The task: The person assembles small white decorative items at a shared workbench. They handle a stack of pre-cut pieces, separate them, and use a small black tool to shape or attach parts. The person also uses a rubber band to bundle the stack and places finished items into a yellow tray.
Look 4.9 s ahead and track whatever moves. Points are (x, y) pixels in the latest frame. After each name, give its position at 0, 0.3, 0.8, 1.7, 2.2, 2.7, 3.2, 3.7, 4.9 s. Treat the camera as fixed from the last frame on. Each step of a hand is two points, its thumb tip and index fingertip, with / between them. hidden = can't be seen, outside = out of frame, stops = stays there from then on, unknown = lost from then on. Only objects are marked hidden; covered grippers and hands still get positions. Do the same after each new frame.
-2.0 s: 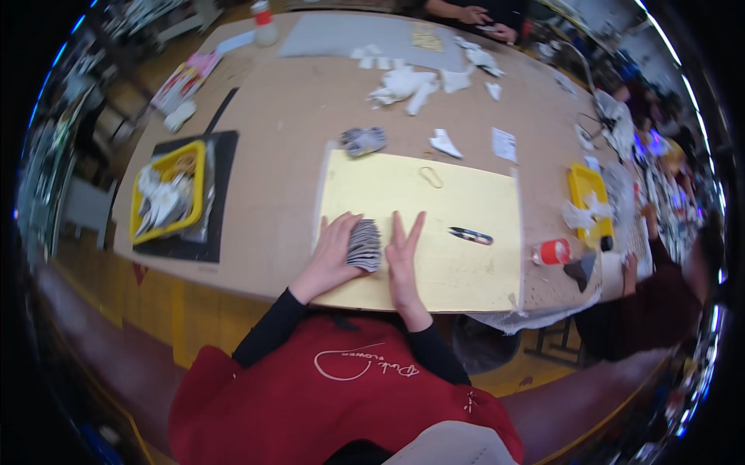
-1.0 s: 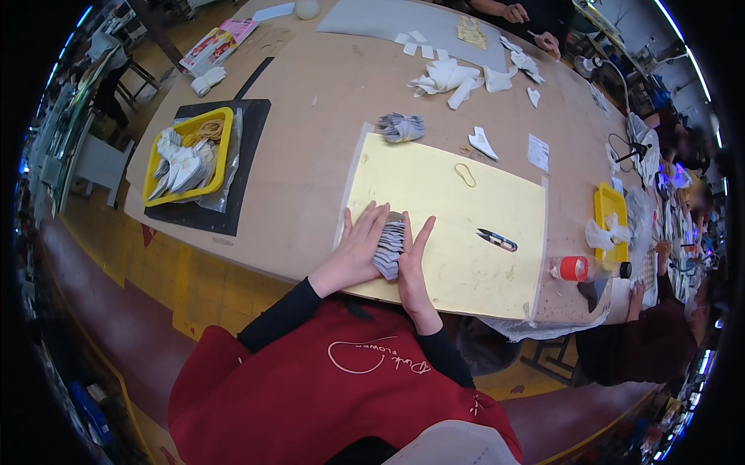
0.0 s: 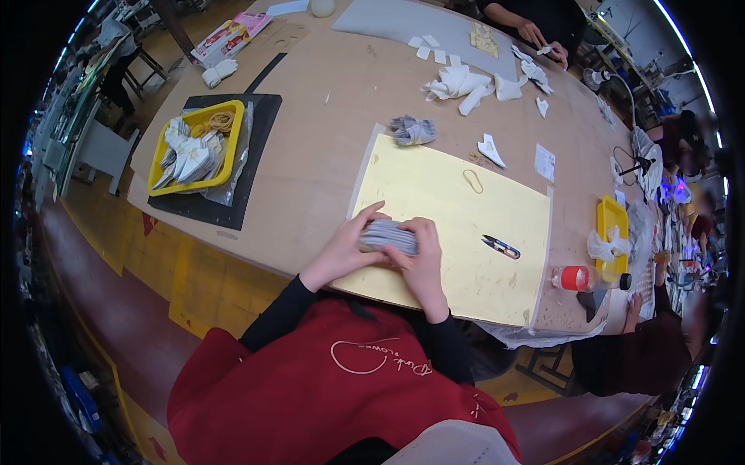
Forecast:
stack of grey-white cut fabric pieces: (389, 237) (435, 233) (445, 242) (432, 238) (419, 236) (422, 242) (431, 245) stops
small bunch of white cut fabric pieces: hidden hidden hidden (409, 220) (399, 221) (395, 217) (397, 220) (400, 222) (383, 220)
left hand: (386, 255)/(384, 203) (408, 253)/(413, 215) (410, 250)/(418, 224) (400, 242)/(408, 222) (389, 233)/(389, 205) (392, 241)/(403, 225) (400, 247)/(408, 226) (405, 251)/(411, 224) (375, 232)/(376, 196)
right hand: (390, 243)/(403, 225) (465, 232)/(433, 217) (475, 242)/(440, 224) (457, 242)/(428, 227) (446, 243)/(422, 229) (448, 243)/(422, 222) stops

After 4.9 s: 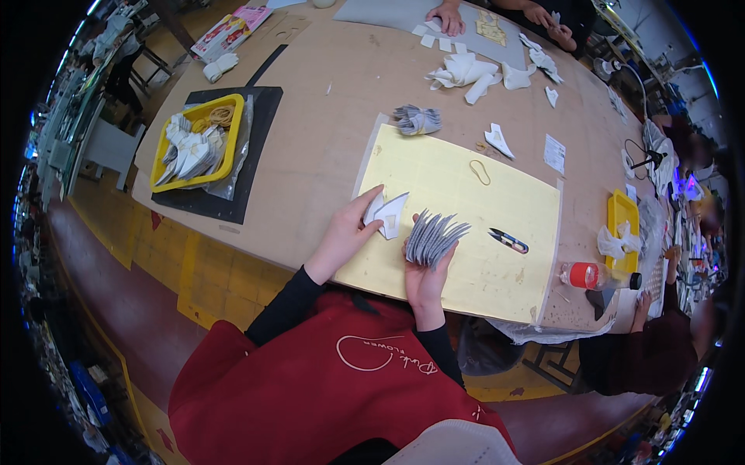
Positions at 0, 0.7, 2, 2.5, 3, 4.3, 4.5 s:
stack of grey-white cut fabric pieces: (433, 239) (428, 239) (426, 233) (425, 233) (425, 231) (414, 221) (411, 219)
left hand: (379, 225)/(380, 188) (404, 234)/(405, 206) (397, 227)/(392, 194) (400, 229)/(394, 198) (398, 229)/(396, 223) (418, 231)/(420, 210) (413, 229)/(419, 207)
right hand: (457, 239)/(433, 216) (454, 241)/(426, 221) (454, 242)/(433, 223) (453, 242)/(432, 223) (452, 242)/(431, 223) (429, 231)/(423, 218) (417, 232)/(416, 218)

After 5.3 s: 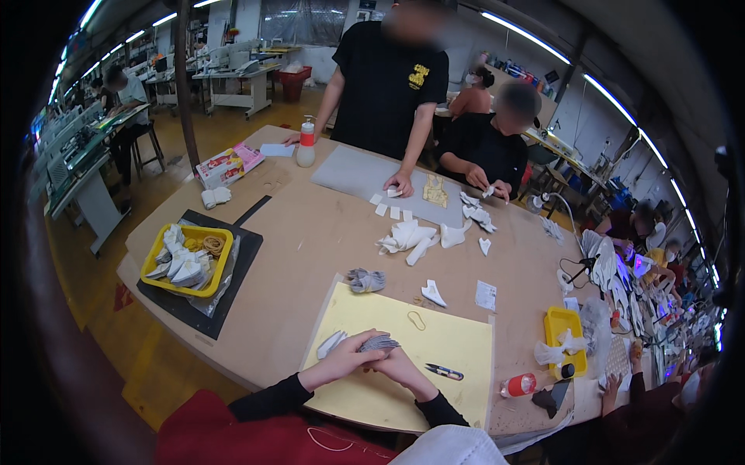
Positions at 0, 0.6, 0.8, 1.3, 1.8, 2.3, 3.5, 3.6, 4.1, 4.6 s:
stack of grey-white cut fabric pieces: (378, 344) (426, 340) (412, 352) (403, 349) (403, 347) (402, 348) (397, 350) (397, 350) (396, 350) (403, 340)
left hand: (386, 355)/(389, 341) (411, 337)/(420, 325) (387, 349)/(398, 333) (374, 345)/(377, 329) (369, 343)/(378, 333) (371, 343)/(379, 336) (377, 359)/(379, 340) (378, 356)/(379, 343) (376, 355)/(378, 341) (386, 340)/(389, 330)
right hand: (363, 362)/(362, 355) (401, 360)/(399, 353) (390, 375)/(382, 367) (389, 373)/(374, 361) (387, 376)/(372, 359) (389, 375)/(369, 360) (384, 377)/(372, 365) (384, 378)/(370, 363) (381, 376)/(369, 369) (384, 361)/(374, 353)

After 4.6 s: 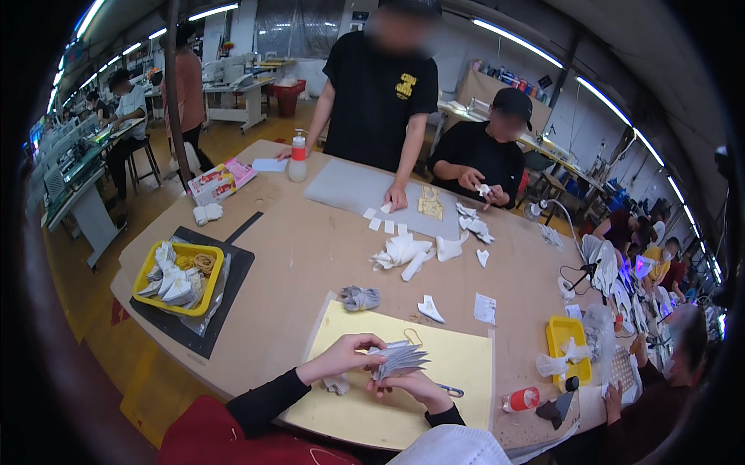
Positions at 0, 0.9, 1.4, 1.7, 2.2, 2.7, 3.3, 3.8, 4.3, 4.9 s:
stack of grey-white cut fabric pieces: (399, 359) (409, 358) (408, 363) (408, 364) (403, 362) (402, 362) (402, 361) (399, 360) (381, 350) (395, 358)
left hand: (382, 359)/(385, 349) (386, 355)/(391, 351) (385, 370)/(390, 355) (386, 370)/(390, 356) (381, 367)/(387, 361) (386, 366)/(389, 362) (385, 365)/(390, 361) (383, 364)/(390, 352) (387, 353)/(385, 332) (390, 366)/(406, 357)
right hand: (380, 380)/(370, 373) (389, 382)/(384, 379) (385, 387)/(388, 390) (385, 387)/(387, 389) (380, 385)/(382, 391) (380, 388)/(379, 387) (379, 387)/(377, 388) (377, 385)/(378, 390) (375, 368)/(383, 346) (379, 375)/(388, 365)

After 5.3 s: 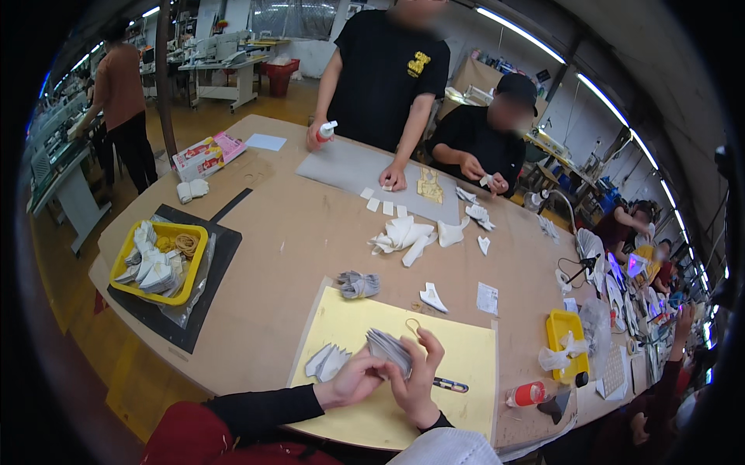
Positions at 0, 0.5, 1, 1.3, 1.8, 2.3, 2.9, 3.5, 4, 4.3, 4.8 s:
stack of grey-white cut fabric pieces: (389, 351) (395, 336) (359, 357) (381, 342) (382, 343) (383, 348) (376, 350) (377, 344) (346, 304) (339, 300) (338, 298)
small bunch of white cut fabric pieces: (327, 363) (327, 363) (340, 370) (365, 333) hidden hidden hidden hidden hidden hidden hidden
left hand: (382, 359)/(393, 339) (371, 329)/(366, 306) (341, 377)/(336, 354) (363, 335)/(373, 325) (357, 324)/(370, 315) (374, 367)/(379, 329) (381, 366)/(379, 320) (378, 365)/(379, 326) (316, 276)/(365, 284) (303, 270)/(357, 277) (302, 270)/(350, 272)
right hand: (389, 357)/(403, 339) (404, 342)/(403, 326) (366, 362)/(364, 348) (384, 354)/(395, 329) (377, 352)/(391, 334) (373, 356)/(408, 321) (374, 354)/(399, 324) (391, 347)/(404, 320) (428, 335)/(433, 323) (419, 341)/(423, 334) (431, 328)/(429, 329)

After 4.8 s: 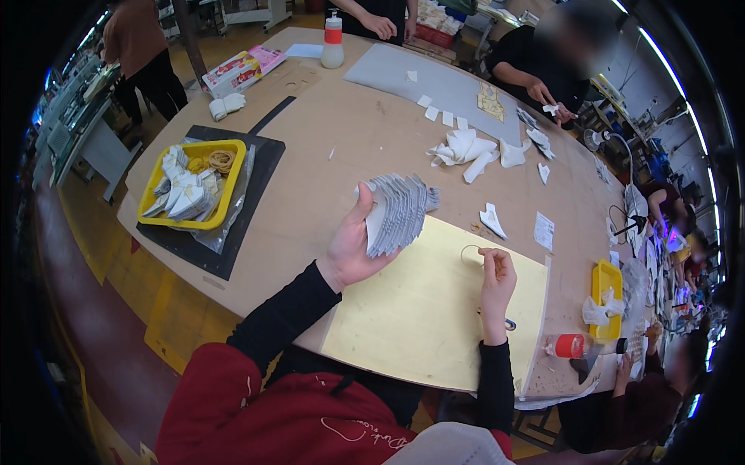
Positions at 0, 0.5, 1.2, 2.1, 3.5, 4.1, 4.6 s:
stack of grey-white cut fabric pieces: (397, 213) (397, 212) (426, 247) (417, 266) (413, 243) (411, 258) (426, 294)
tan rubber band: (471, 255) (477, 259) (475, 250) hidden (487, 250) (456, 276) (433, 293)
left hand: (357, 180)/(412, 184) (358, 179)/(415, 184) (435, 268)/(426, 226) (419, 275)/(424, 255) (404, 234)/(417, 239) (401, 254)/(408, 252) (417, 294)/(419, 279)
right hand: (487, 254)/(485, 255) (490, 258)/(492, 245) (470, 266)/(494, 234) (455, 270)/(465, 239) (546, 296)/(533, 259) (427, 288)/(421, 256) (414, 302)/(419, 287)

